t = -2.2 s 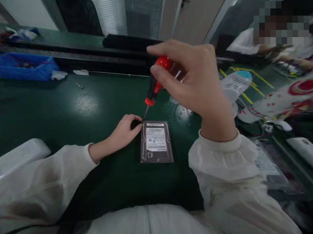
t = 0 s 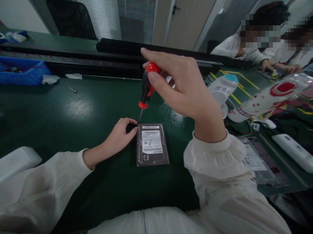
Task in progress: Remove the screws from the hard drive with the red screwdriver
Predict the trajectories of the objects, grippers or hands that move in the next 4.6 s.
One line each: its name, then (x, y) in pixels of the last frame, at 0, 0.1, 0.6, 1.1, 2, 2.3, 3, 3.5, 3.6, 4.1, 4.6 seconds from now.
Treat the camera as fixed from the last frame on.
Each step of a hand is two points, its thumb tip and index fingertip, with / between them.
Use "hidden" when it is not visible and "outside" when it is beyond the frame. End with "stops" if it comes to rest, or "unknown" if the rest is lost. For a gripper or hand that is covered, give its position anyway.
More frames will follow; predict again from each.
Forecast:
red and black screwdriver: (147, 88) (147, 89) (147, 91) (146, 94) (179, 77) (207, 116) (191, 157) (189, 151) (188, 148) (187, 144) (187, 144)
left hand: (138, 127)/(137, 124) (137, 127)/(137, 124) (137, 128)/(137, 125) (138, 128)/(136, 124) (138, 128)/(136, 124) (137, 126)/(137, 124) (139, 125)/(137, 126) (138, 123)/(137, 125) (138, 124)/(137, 125) (139, 125)/(138, 126) (136, 158)/(131, 132)
right hand: (148, 72)/(133, 56) (146, 75)/(133, 58) (144, 75)/(137, 59) (149, 78)/(137, 56) (182, 77)/(194, 54) (204, 125)/(216, 111) (189, 168)/(188, 162) (187, 168)/(185, 160) (186, 168)/(183, 160) (169, 167)/(168, 159) (166, 165)/(168, 161)

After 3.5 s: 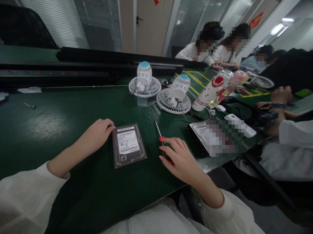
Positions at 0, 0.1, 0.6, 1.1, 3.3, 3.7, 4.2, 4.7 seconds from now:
red and black screwdriver: (163, 142) (162, 139) (160, 136) (160, 136) (158, 161) (164, 151) (160, 147) (160, 147)
hard drive with white label: (129, 145) (129, 145) (129, 145) (129, 144) (109, 101) stops
left hand: (113, 127)/(114, 129) (113, 127)/(114, 130) (114, 128)/(114, 129) (115, 160)/(107, 137) (121, 149)/(120, 142) (118, 151)/(117, 144) (115, 154)/(114, 147) (108, 149)/(107, 143)
right hand: (162, 156)/(160, 150) (160, 156)/(158, 151) (147, 160)/(146, 153) (145, 159)/(147, 155) (148, 147)/(152, 140) (158, 141)/(163, 134) (196, 134)/(209, 126) unknown

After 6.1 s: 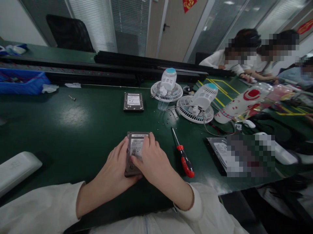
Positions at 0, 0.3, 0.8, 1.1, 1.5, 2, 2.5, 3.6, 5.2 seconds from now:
red and black screwdriver: (183, 155) (183, 155) (183, 155) (183, 155) (183, 155) (183, 155) (183, 155) (183, 155) (208, 115)
left hand: (139, 172)/(130, 138) (139, 171)/(132, 141) (142, 170)/(132, 139) (141, 134)/(138, 125) (138, 130)/(139, 130) (139, 131)/(140, 131) (139, 131)/(140, 132) (139, 131)/(141, 132) (147, 145)/(154, 139)
right hand: (133, 156)/(143, 137) (134, 157)/(143, 138) (151, 156)/(152, 147) (159, 127)/(160, 121) (156, 129)/(157, 123) unknown

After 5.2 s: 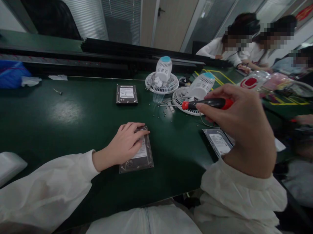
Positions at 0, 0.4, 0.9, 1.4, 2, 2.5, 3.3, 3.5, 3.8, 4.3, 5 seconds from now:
red and black screwdriver: (203, 104) (201, 61) (159, 86) (162, 83) (181, 70) (197, 67) (159, 88) (157, 90) (156, 91) stops
left hand: (141, 139)/(148, 133) (142, 139)/(149, 130) (142, 139)/(149, 130) (142, 133)/(144, 124) (144, 123)/(145, 123) (152, 117)/(152, 116) (147, 139)/(149, 130) stops
right hand: (197, 106)/(205, 101) (195, 57)/(217, 30) (154, 83)/(158, 57) (158, 79)/(162, 55) (178, 64)/(186, 42) (196, 61)/(203, 40) (155, 89)/(159, 63) (151, 92)/(155, 67) (151, 92)/(154, 68) (160, 82)/(153, 54) (157, 82)/(148, 57)

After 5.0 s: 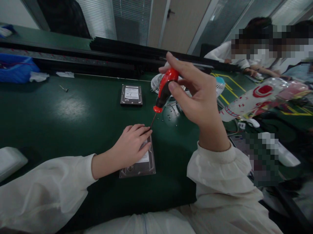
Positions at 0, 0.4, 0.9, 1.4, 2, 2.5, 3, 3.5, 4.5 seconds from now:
right hand: (167, 86)/(160, 57) (168, 83)/(158, 61) (169, 84)/(156, 56) (167, 82)/(157, 59) (167, 83)/(156, 57) (170, 83)/(153, 56) (164, 86)/(155, 60) (165, 87)/(154, 58) (166, 86)/(161, 65)

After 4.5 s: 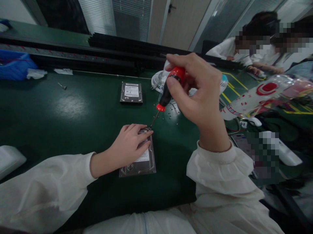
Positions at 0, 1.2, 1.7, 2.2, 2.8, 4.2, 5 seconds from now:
red and black screwdriver: (167, 94) (168, 97) (168, 96) (167, 95) (166, 95) (168, 97) (169, 99)
right hand: (168, 82)/(163, 60) (169, 88)/(167, 81) (163, 88)/(174, 75) (162, 88)/(159, 68) (167, 87)/(157, 64) (163, 89)/(162, 84) (166, 88)/(162, 84)

